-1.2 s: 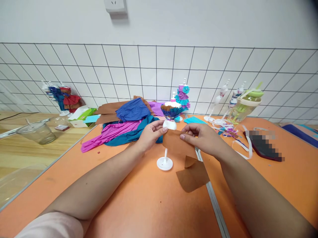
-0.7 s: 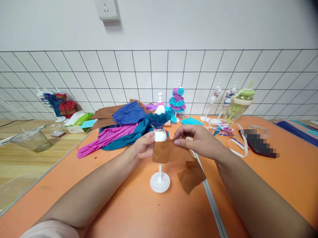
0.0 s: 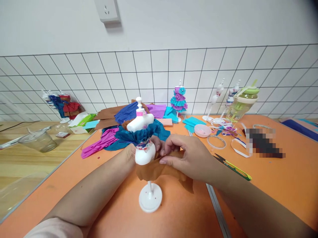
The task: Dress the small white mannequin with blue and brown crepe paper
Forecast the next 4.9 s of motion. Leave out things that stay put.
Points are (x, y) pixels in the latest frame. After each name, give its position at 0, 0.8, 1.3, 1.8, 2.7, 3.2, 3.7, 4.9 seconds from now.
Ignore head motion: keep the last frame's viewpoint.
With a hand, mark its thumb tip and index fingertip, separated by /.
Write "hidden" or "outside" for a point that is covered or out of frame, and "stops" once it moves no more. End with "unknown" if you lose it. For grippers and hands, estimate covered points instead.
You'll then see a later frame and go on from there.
small white mannequin with blue and brown ruffles: (148, 142) (132, 150) (164, 128) (165, 123) (170, 132) (173, 131) (175, 131) (172, 132)
brown crepe paper strip: (161, 169) (156, 165) (162, 176) (169, 144) (183, 153) (180, 151) (175, 144) (179, 149)
right hand: (160, 159)/(165, 157) (161, 158)/(166, 158) (170, 140)/(169, 141) (165, 141)/(165, 138) (177, 135)/(174, 130) (173, 137)/(173, 130) (175, 138)/(175, 133) (172, 138)/(173, 134)

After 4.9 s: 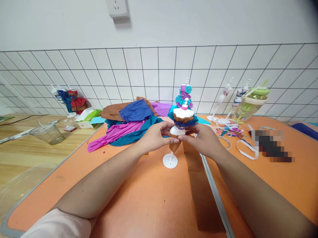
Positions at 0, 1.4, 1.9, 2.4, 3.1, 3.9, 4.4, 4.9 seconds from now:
small white mannequin with blue and brown ruffles: (178, 130) (151, 156) (157, 156) (169, 132) (170, 129) (174, 127) (180, 126) (175, 119)
brown crepe paper strip: (185, 147) (164, 176) (167, 182) (174, 156) (180, 148) (183, 149) (182, 146) (184, 141)
right hand: (178, 136)/(179, 132) (162, 162)/(157, 152) (161, 170)/(153, 166) (172, 146)/(169, 139) (172, 138)/(178, 138) (182, 145)/(184, 138) (182, 139)/(182, 130) (187, 133)/(186, 130)

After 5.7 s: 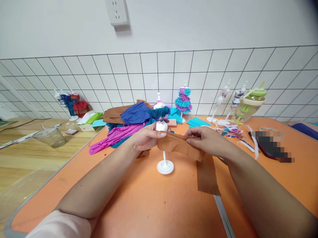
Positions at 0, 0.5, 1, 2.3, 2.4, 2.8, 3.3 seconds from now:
small white mannequin with blue and brown ruffles: (161, 126) (174, 132) (184, 131) (177, 118) stops
brown crepe paper strip: (180, 145) (185, 163) (188, 152) (171, 168) (172, 180) (179, 172) (179, 163)
left hand: (168, 135)/(169, 126) (176, 136)/(176, 125) (173, 136)/(171, 131) (179, 121)/(176, 113) (179, 123)/(175, 113) (175, 158)/(170, 139) (161, 151)/(166, 150)
right hand: (189, 141)/(186, 141) (172, 140)/(174, 132) (182, 136)/(184, 136) (174, 179)/(168, 167) (176, 185)/(165, 165) (186, 179)/(177, 159) (199, 150)/(201, 149)

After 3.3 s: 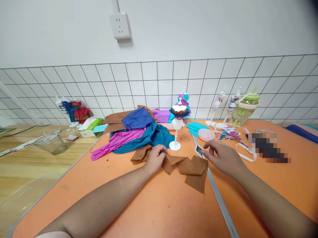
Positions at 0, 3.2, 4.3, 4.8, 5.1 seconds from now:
brown crepe paper strip: (181, 166) (183, 165) (188, 165) (173, 183) (172, 176)
yellow and green thread snips: (236, 171) (236, 171) (236, 171) (224, 163) (199, 183)
left hand: (163, 155)/(168, 154) (173, 177)/(181, 169) (173, 163)/(180, 160) (166, 184)/(167, 178) (172, 182)/(165, 175)

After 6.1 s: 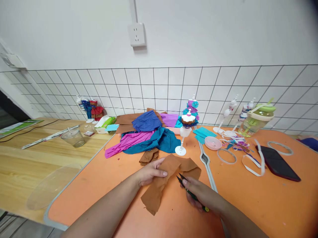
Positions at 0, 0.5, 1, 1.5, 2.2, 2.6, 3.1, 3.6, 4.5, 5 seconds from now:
brown crepe paper strip: (168, 171) (170, 173) (167, 177) (172, 172) (173, 176) (173, 176) (173, 177) (174, 179) (177, 185) (175, 191)
left hand: (168, 177)/(174, 160) (172, 180)/(174, 155) (171, 168)/(171, 154) (175, 176)/(172, 151) (177, 181)/(171, 153) (179, 184)/(173, 154) (180, 185)/(173, 153) (180, 186)/(175, 155) (184, 193)/(176, 160) (180, 181)/(171, 153)
right hand: (182, 178)/(180, 188) (183, 178)/(182, 192) (184, 178)/(183, 193) (185, 178)/(184, 192) (187, 177)/(187, 193) (185, 176)/(185, 191) (184, 179)/(187, 192) (185, 179)/(187, 195) (184, 180)/(192, 200) (185, 176)/(193, 200)

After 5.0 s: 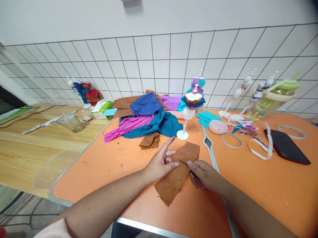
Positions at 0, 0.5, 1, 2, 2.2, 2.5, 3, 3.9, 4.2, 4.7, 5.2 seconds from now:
brown crepe paper strip: (175, 174) (176, 178) (175, 179) (175, 182) (169, 181) (174, 172) (210, 160) (191, 170) (188, 160) (180, 155) (178, 156)
small brown crepe paper offcut: hidden hidden hidden hidden (190, 154) (190, 154) (189, 162) (137, 139) stops
yellow and green thread snips: (191, 169) (191, 173) (191, 172) (188, 169) (195, 165) (196, 170) (238, 160) (206, 161) (203, 157) (233, 157) (243, 166)
left hand: (181, 164)/(172, 136) (182, 171)/(174, 139) (182, 169)/(171, 137) (182, 173)/(174, 139) (176, 160)/(171, 138) (173, 152)/(163, 138) (187, 183)/(191, 163) (154, 147)/(152, 150) (193, 197)/(194, 182) (173, 168)/(176, 162) (169, 165)/(178, 159)
right hand: (187, 160)/(194, 182) (185, 164)/(199, 189) (183, 163)/(200, 187) (184, 164)/(182, 167) (190, 166)/(188, 171) (187, 177)/(182, 173) (220, 155)/(219, 156) (192, 158)/(195, 162) (194, 156)/(196, 154) (230, 160)/(235, 162) (189, 168)/(187, 162)

